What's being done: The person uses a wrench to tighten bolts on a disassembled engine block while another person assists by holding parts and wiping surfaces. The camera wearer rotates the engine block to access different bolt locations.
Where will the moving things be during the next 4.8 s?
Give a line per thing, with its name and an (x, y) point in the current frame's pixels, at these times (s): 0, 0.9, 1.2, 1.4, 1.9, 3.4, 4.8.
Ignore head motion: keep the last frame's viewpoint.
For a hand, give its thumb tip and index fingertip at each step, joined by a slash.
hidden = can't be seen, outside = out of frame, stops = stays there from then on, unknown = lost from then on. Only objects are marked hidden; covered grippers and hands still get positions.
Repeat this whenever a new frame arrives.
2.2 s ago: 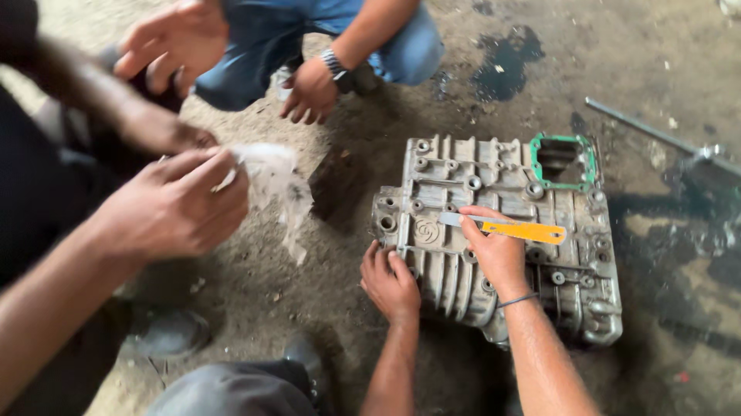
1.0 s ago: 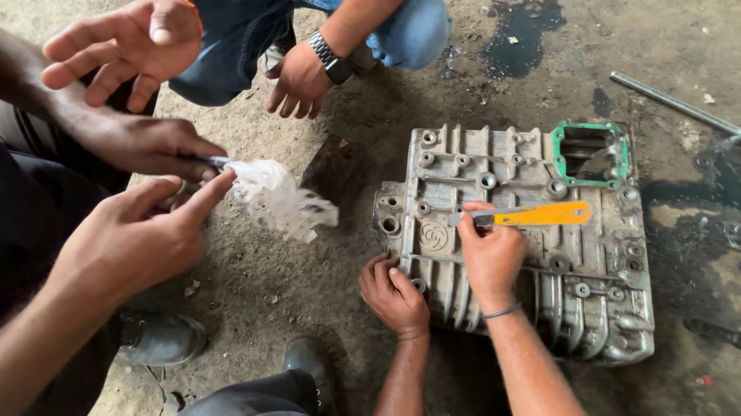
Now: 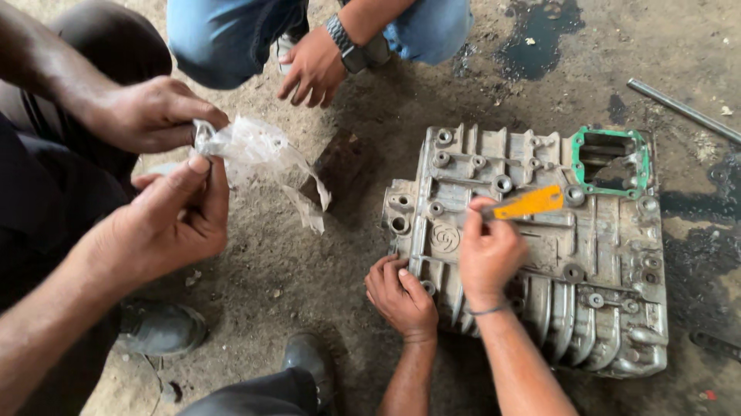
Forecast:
yellow and silver hacksaw blade: (512, 208) (642, 235) (627, 250) (584, 240) (611, 235) (558, 186) (569, 187)
right hand: (474, 205)/(470, 204) (564, 227)/(564, 214) (560, 240)/(564, 226) (536, 230)/(533, 221) (564, 235)/(562, 226) (506, 209)/(505, 206) (534, 216)/(529, 216)

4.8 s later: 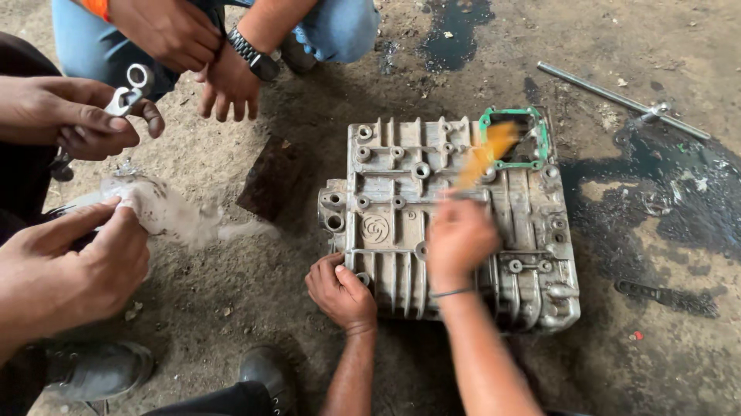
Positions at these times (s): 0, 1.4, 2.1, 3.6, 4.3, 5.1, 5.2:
yellow and silver hacksaw blade: (474, 169) (515, 162) (626, 190) (546, 255) (526, 247) (583, 221) (590, 218)
left hand: (344, 266)/(341, 256) (343, 270)/(341, 260) (344, 274)/(343, 263) (342, 273)/(342, 268) stops
right hand: (449, 200)/(444, 201) (452, 198)/(455, 190) (562, 200)/(553, 197) (517, 213)/(519, 204) (517, 210)/(511, 196) (549, 201)/(544, 191) (554, 190)/(553, 178)

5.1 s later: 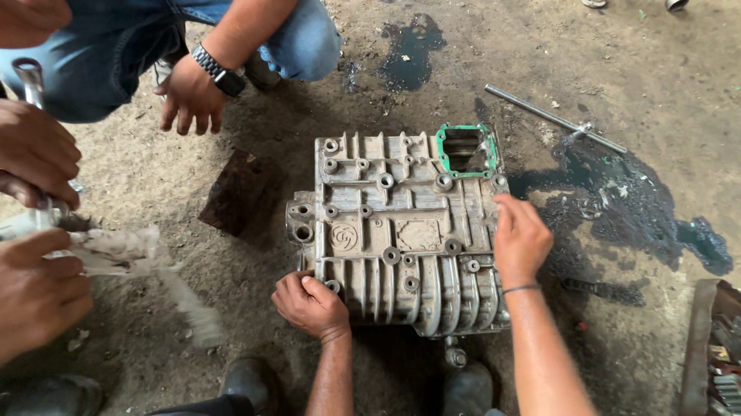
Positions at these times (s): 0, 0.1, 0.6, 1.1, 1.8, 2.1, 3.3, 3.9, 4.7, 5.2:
yellow and silver hacksaw blade: (528, 223) (534, 220) (563, 194) (597, 211) (568, 229) (580, 237) (572, 203) (586, 216) (587, 205) (588, 212)
right hand: (500, 206)/(495, 196) (504, 195)/(503, 185) (519, 182)/(520, 174) (537, 190)/(539, 183) (520, 236)/(515, 230) (531, 230)/(528, 223) (522, 207)/(518, 207) (532, 210)/(530, 203) stops

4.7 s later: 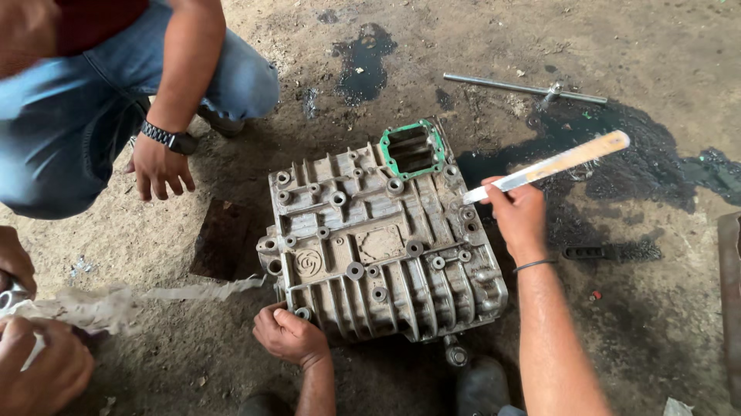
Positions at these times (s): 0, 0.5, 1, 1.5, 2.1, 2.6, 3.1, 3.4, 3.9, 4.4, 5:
yellow and silver hacksaw blade: (544, 169) (546, 175) (539, 194) (510, 191) (567, 272) (565, 278) (562, 272) (583, 254) (551, 225) (554, 231) (557, 238)
left hand: (283, 310)/(285, 308) (280, 312)/(283, 308) (280, 312)/(282, 308) (280, 309)/(282, 307) (292, 297)/(289, 299) (326, 299)/(301, 292) (325, 301)/(302, 291) (326, 299)/(303, 290) stops
right hand: (488, 187)/(485, 181) (488, 190)/(484, 184) (480, 202)/(477, 196) (466, 221)/(463, 217) (510, 253)/(513, 243) (506, 264)/(513, 254) (509, 245)/(514, 241) (527, 246)/(529, 241) (500, 245)/(504, 241) (503, 247)/(509, 245) (503, 250)/(508, 244)

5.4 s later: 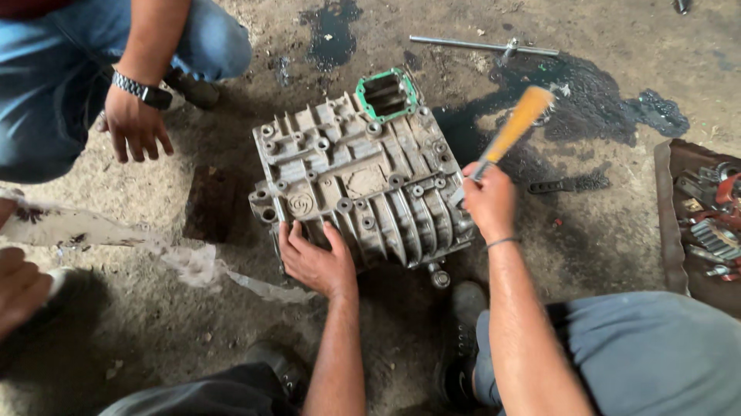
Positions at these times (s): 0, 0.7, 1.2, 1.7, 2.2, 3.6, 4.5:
yellow and silver hacksaw blade: (500, 146) (520, 169) (566, 165) (496, 162) (525, 175) (522, 195) (535, 184)
right hand: (467, 178)/(466, 172) (487, 200)/(486, 193) (507, 183)/(510, 178) (480, 179)/(488, 173) (488, 179)/(491, 190) (467, 197)/(475, 205) (482, 188)/(486, 197)

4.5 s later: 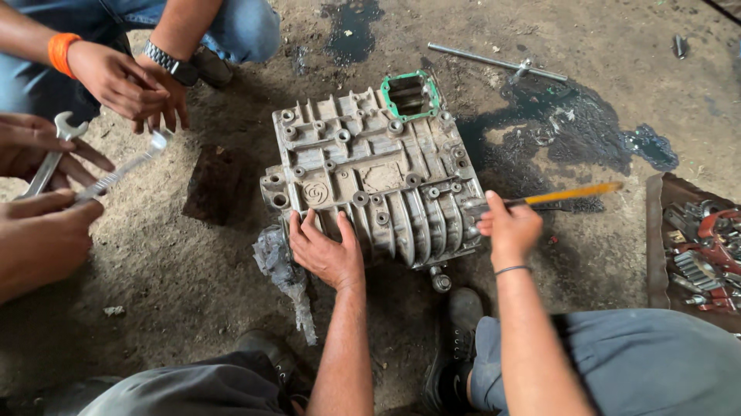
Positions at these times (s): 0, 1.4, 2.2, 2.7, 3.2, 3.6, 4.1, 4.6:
yellow and silver hacksaw blade: (541, 199) (560, 198) (556, 209) (544, 208) (537, 228) (511, 265) (490, 271) (479, 256)
left hand: (340, 213)/(311, 212) (339, 212)/(311, 210) (336, 214)/(307, 213) (337, 212)/(307, 211) (336, 214)/(307, 212) (335, 216)/(320, 214) stops
right hand: (490, 196)/(492, 205) (520, 189)/(515, 189) (523, 198)/(517, 200) (505, 205)/(501, 207) (505, 222)/(498, 227) (485, 247)/(482, 249) (463, 257)/(461, 257) (452, 247)/(447, 262)

